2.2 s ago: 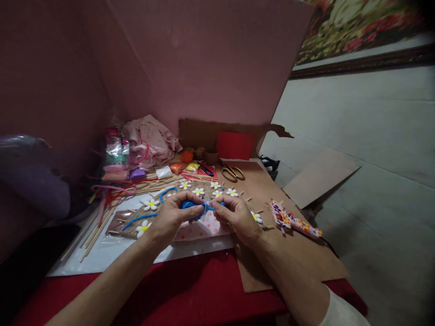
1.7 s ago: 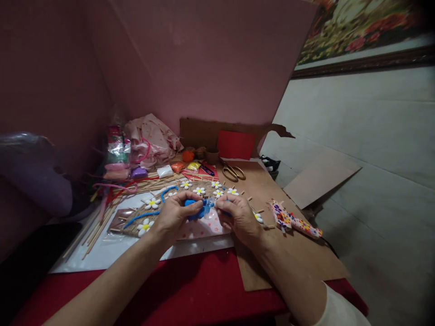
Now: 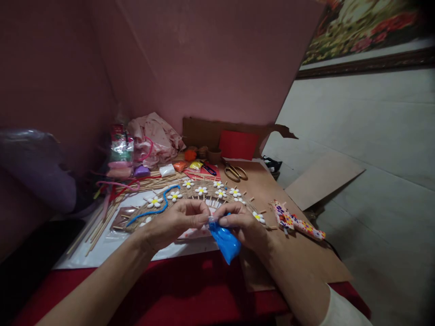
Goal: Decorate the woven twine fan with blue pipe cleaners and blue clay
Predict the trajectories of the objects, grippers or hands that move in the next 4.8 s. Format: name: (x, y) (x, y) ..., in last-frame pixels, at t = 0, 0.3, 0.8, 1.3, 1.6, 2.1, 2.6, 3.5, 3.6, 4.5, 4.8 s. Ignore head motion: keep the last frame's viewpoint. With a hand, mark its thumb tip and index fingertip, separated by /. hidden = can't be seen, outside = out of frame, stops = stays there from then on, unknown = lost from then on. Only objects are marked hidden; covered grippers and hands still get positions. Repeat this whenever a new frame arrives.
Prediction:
small plastic bag of blue clay: (224, 240) (202, 247) (209, 229) (205, 213) (207, 214) (206, 212) (204, 213) (199, 219) stops
small lump of blue clay: (225, 221) (224, 225) (224, 213) (228, 206) (230, 205) (231, 203) (229, 208) (225, 210) stops
left hand: (211, 217)/(207, 223) (210, 212)/(204, 219) (204, 199)/(201, 205) (215, 210)/(212, 204) (217, 216)/(213, 207) (214, 210)/(212, 203) (209, 214)/(209, 212) (208, 214)/(206, 210) (208, 214)/(206, 209) (211, 215)/(209, 208) (213, 209)/(213, 210)
right hand: (221, 223)/(216, 220) (214, 232)/(209, 230) (210, 216)/(209, 212) (215, 205)/(217, 206) (218, 202)/(220, 207) (219, 200)/(220, 192) (214, 211)/(214, 206) (210, 214)/(212, 211) (210, 213)/(214, 212) (212, 211)/(212, 211) (211, 215)/(212, 215)

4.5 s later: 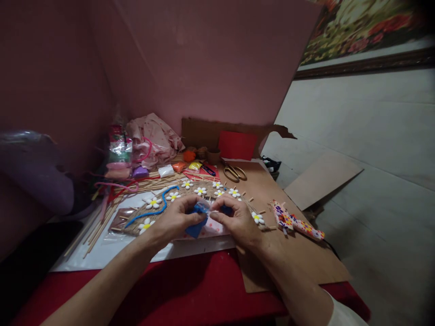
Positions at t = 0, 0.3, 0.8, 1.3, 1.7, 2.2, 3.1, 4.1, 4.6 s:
small plastic bag of blue clay: (198, 220) (198, 221) (198, 218) (198, 219) (199, 218) (201, 218) (207, 226) (208, 226) (205, 225)
left hand: (209, 216)/(208, 209) (212, 210)/(211, 211) (210, 208)/(209, 207) (211, 208)/(212, 207) (209, 208)/(208, 206) (209, 204)/(208, 204) (210, 212)/(206, 209) (210, 210)/(208, 212) (210, 208)/(206, 211)

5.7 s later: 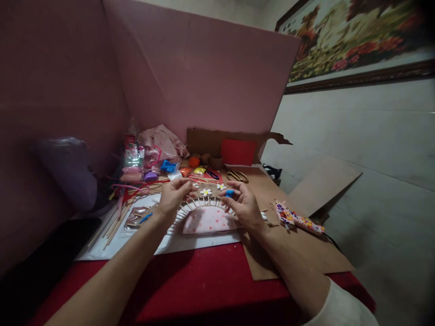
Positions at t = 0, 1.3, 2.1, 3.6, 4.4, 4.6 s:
small lump of blue clay: (229, 193) (220, 205) (218, 198) (246, 193) (253, 193) (249, 196)
left hand: (195, 181)/(192, 183) (218, 200)/(215, 204) (216, 195)/(216, 208) (217, 195)/(220, 197) (219, 201)/(214, 203) (214, 194)/(218, 195)
right hand: (221, 197)/(226, 184) (217, 209)/(216, 205) (219, 193)/(215, 194) (246, 177)/(242, 178) (254, 174)/(247, 181) (220, 197)/(218, 201)

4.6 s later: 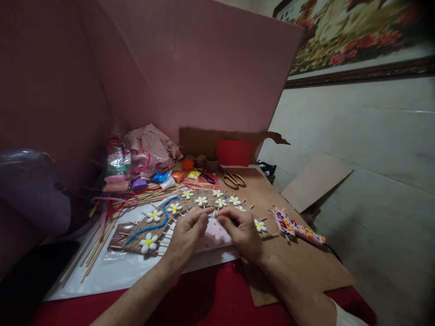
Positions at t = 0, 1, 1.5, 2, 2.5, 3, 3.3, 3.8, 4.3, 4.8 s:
small lump of blue clay: (251, 214) (229, 229) (229, 227) (221, 217) (217, 220) (216, 219) (219, 215) (217, 214) (249, 192) (252, 185)
left hand: (211, 215)/(215, 214) (215, 217)/(209, 220) (211, 212)/(211, 215) (211, 210)/(212, 216) (214, 213)/(210, 219) (214, 216)/(210, 217) (209, 210)/(210, 218) (211, 213)/(208, 224) (200, 203)/(198, 216) (198, 202)/(196, 215)
right hand: (218, 217)/(216, 220) (214, 225)/(213, 219) (216, 224)/(213, 224) (218, 219)/(216, 217) (218, 220)/(216, 219) (218, 219)/(217, 218) (219, 218)/(217, 213) (221, 217)/(216, 212) (246, 190)/(250, 186) (241, 187)/(241, 187)

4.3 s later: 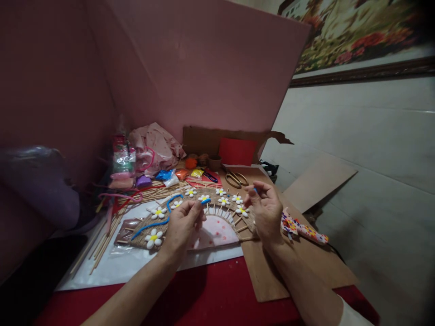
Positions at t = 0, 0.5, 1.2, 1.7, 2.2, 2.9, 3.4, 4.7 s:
small lump of blue clay: (254, 190) (257, 183) (260, 174) (260, 174) (248, 170) (237, 166) (218, 186) (218, 186)
thin strip of blue clay: (205, 203) (203, 201) (204, 210) (213, 209) (212, 204) (210, 202) (207, 203) (178, 228)
left hand: (205, 201)/(202, 213) (203, 199)/(201, 213) (201, 199)/(208, 212) (215, 208)/(217, 219) (216, 207)/(215, 215) (213, 205)/(215, 215) (210, 205)/(213, 213) (167, 191)/(188, 181)
right hand: (250, 189)/(254, 185) (244, 186)/(244, 186) (210, 189)/(198, 195) (216, 194)/(204, 194) (246, 164)/(244, 163) (236, 169)/(237, 167) (223, 176)/(221, 178) (166, 234)/(169, 196)

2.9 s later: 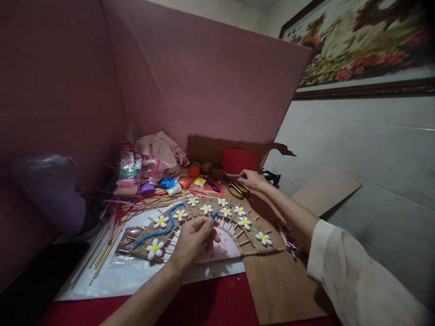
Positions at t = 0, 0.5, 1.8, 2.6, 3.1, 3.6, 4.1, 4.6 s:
small lump of blue clay: (241, 178) (224, 200) stops
thin strip of blue clay: (215, 215) (211, 215) (183, 241) hidden hidden hidden hidden hidden
left hand: (218, 218)/(218, 227) (215, 217)/(217, 226) (174, 202)/(193, 191) (178, 198)/(191, 184) (168, 195)/(181, 180) (132, 221)/(155, 188) (159, 189)/(171, 172) (171, 193)/(183, 179)
right hand: (240, 179)/(240, 178) (226, 186)/(225, 189) (172, 248)/(176, 208) (176, 199)/(187, 176) (162, 196)/(176, 174) (121, 246)/(157, 194) (153, 183)/(170, 169) (174, 188)/(185, 166)

